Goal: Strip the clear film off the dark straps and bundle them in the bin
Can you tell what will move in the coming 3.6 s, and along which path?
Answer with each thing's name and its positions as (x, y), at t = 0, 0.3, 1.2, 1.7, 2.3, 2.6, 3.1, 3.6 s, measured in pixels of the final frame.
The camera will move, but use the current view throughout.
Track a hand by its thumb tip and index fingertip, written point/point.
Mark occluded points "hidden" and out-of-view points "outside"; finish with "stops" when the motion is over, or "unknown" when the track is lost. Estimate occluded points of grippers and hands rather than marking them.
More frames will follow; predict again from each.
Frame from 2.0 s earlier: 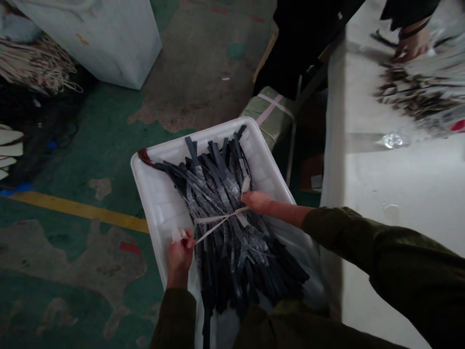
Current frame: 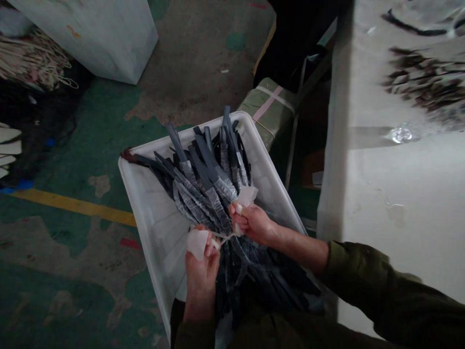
white fabric tie strip: (227, 238) (226, 217) (223, 218) (226, 214) (221, 215) (234, 207) (233, 207) (234, 200)
bundle of dark straps: (227, 233) (221, 218) (220, 219) (222, 216) (220, 218) (224, 218) (226, 215) (220, 213)
right hand: (231, 207)/(233, 213) (234, 190)/(236, 194) (240, 183)/(239, 190) unknown

